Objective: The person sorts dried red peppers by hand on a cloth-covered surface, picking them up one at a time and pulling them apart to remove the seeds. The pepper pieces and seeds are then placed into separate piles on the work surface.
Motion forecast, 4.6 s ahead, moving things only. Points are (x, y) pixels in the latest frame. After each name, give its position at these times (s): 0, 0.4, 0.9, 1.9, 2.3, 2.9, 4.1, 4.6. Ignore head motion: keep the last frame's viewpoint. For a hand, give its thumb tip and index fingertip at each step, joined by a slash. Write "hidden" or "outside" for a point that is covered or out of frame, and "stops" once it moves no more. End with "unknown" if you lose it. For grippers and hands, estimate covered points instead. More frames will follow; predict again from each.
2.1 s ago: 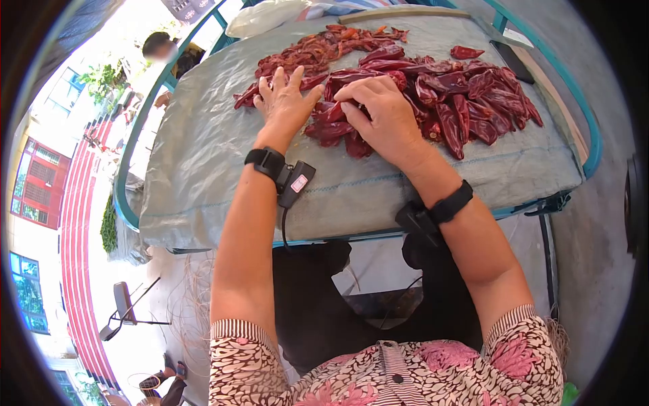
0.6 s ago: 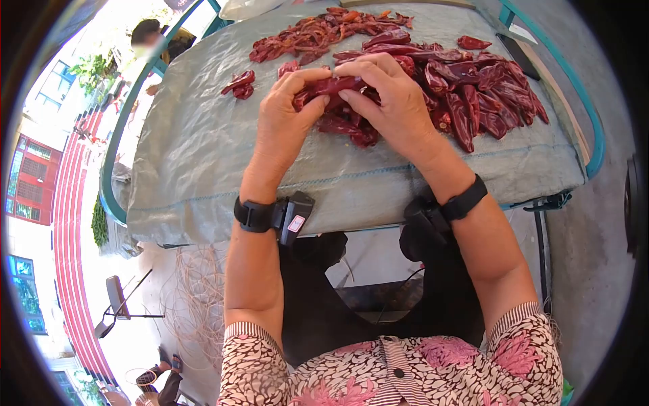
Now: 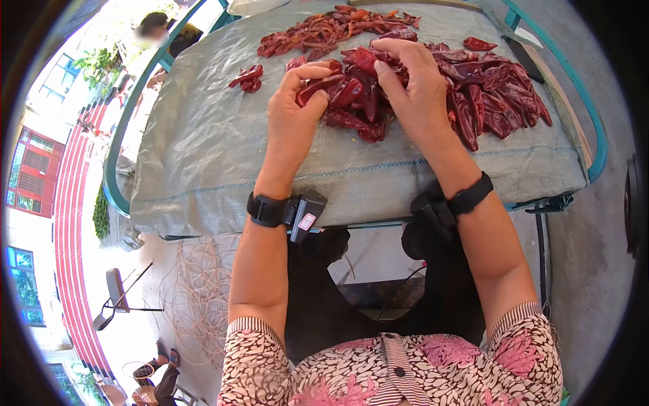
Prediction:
broad glossy dried red pepper: (319, 89) (331, 105) (339, 113) stops
left hand: (324, 93)/(330, 73) (325, 110)/(339, 95) (333, 118)/(351, 104) (328, 117)/(354, 97) (324, 119)/(347, 97) (327, 120)/(351, 102) (338, 118)/(353, 106) (340, 119)/(355, 108)
right hand: (381, 66)/(377, 44) (362, 92)/(339, 72) (361, 88)/(351, 71) (363, 84)/(361, 76) (361, 88)/(358, 78) (360, 91)/(358, 80) (357, 95)/(352, 83) (359, 95)/(352, 82)

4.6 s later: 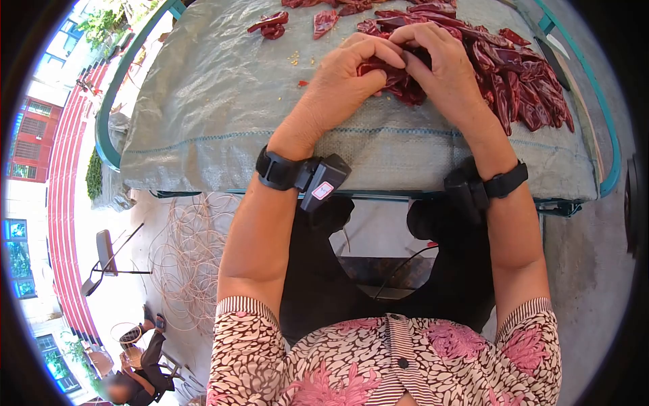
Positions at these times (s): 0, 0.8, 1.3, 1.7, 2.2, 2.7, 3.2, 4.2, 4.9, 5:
broad glossy dried red pepper: (382, 71) (383, 44) (415, 15) (427, 18) (451, 42) (445, 55) stops
small bunch of red pepper pieces: (270, 25) (270, 25) (270, 25) (270, 25) (270, 25) (278, 19) (307, 7) (387, 9) (349, 32) (341, 42)
long thin dried red pepper: hidden hidden hidden hidden hidden hidden hidden (380, 31) (412, 19) (431, 11)
left hand: (381, 73)/(399, 65) (377, 41)/(384, 33) (345, 21)/(350, 4) (351, 31)/(360, 20) (303, 23)/(303, 14) (293, 30)/(263, 7) (317, 15)/(315, 9) (362, 36)/(360, 7) (346, 29)/(339, 16) (324, 20)/(317, 13)
right hand: (404, 53)/(398, 37) (396, 55)/(395, 35) (420, 32)/(430, 25) (437, 29)/(445, 24) (435, 29)/(437, 20) (423, 35)/(423, 26) (418, 35)/(418, 26) (402, 42)/(408, 26) (423, 26)/(424, 14) (444, 16)/(448, 5)

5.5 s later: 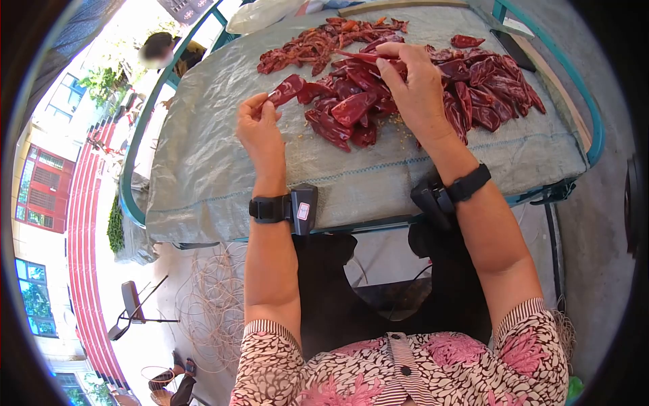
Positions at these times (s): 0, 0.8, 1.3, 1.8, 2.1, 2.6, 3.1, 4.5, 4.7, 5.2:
dark red dried pepper: hidden hidden hidden (333, 110) (329, 111) (318, 88) (299, 89) stops
left hand: (269, 99)/(268, 95) (299, 100)/(296, 91) (313, 112)/(309, 98) (333, 123)/(326, 99) (331, 125)/(321, 108) (303, 99)/(299, 104) (309, 111)/(303, 103) (351, 141)/(340, 113) (340, 137)/(334, 120) (311, 121)/(316, 110)
right hand: (379, 64)/(380, 51) (381, 70)/(378, 56) (380, 72)/(375, 58) (379, 74)/(373, 63) (359, 88)/(359, 76) (355, 95)/(352, 78) (362, 91)/(356, 78) (362, 96)/(355, 88) stops

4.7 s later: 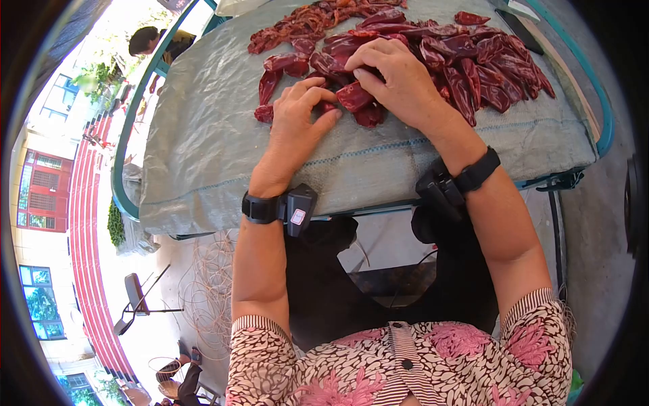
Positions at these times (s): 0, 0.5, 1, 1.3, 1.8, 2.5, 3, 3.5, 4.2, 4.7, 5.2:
broad glossy dried red pepper: (354, 96) (354, 96) (354, 96) (350, 98) (353, 100) (351, 76) (341, 78) (338, 86) (299, 80) stops
left hand: (337, 115)/(330, 97) (305, 99)/(310, 88) (277, 87)/(274, 75) (304, 96)/(301, 80) (298, 95)/(301, 82) (341, 113)/(327, 72) (339, 100)/(323, 73) (327, 98)/(320, 80) (287, 88)/(273, 75) (282, 92)/(267, 80) (300, 90)/(282, 80)
right hand: (360, 73)/(353, 66) (357, 74)/(353, 67) (356, 75)/(351, 67) (349, 94)/(347, 78) (349, 111)/(346, 87) (350, 84)/(338, 61) (342, 84)/(333, 59) (339, 99)/(326, 71) (359, 87)/(351, 74) (360, 88)/(352, 79) (361, 89)/(352, 81)

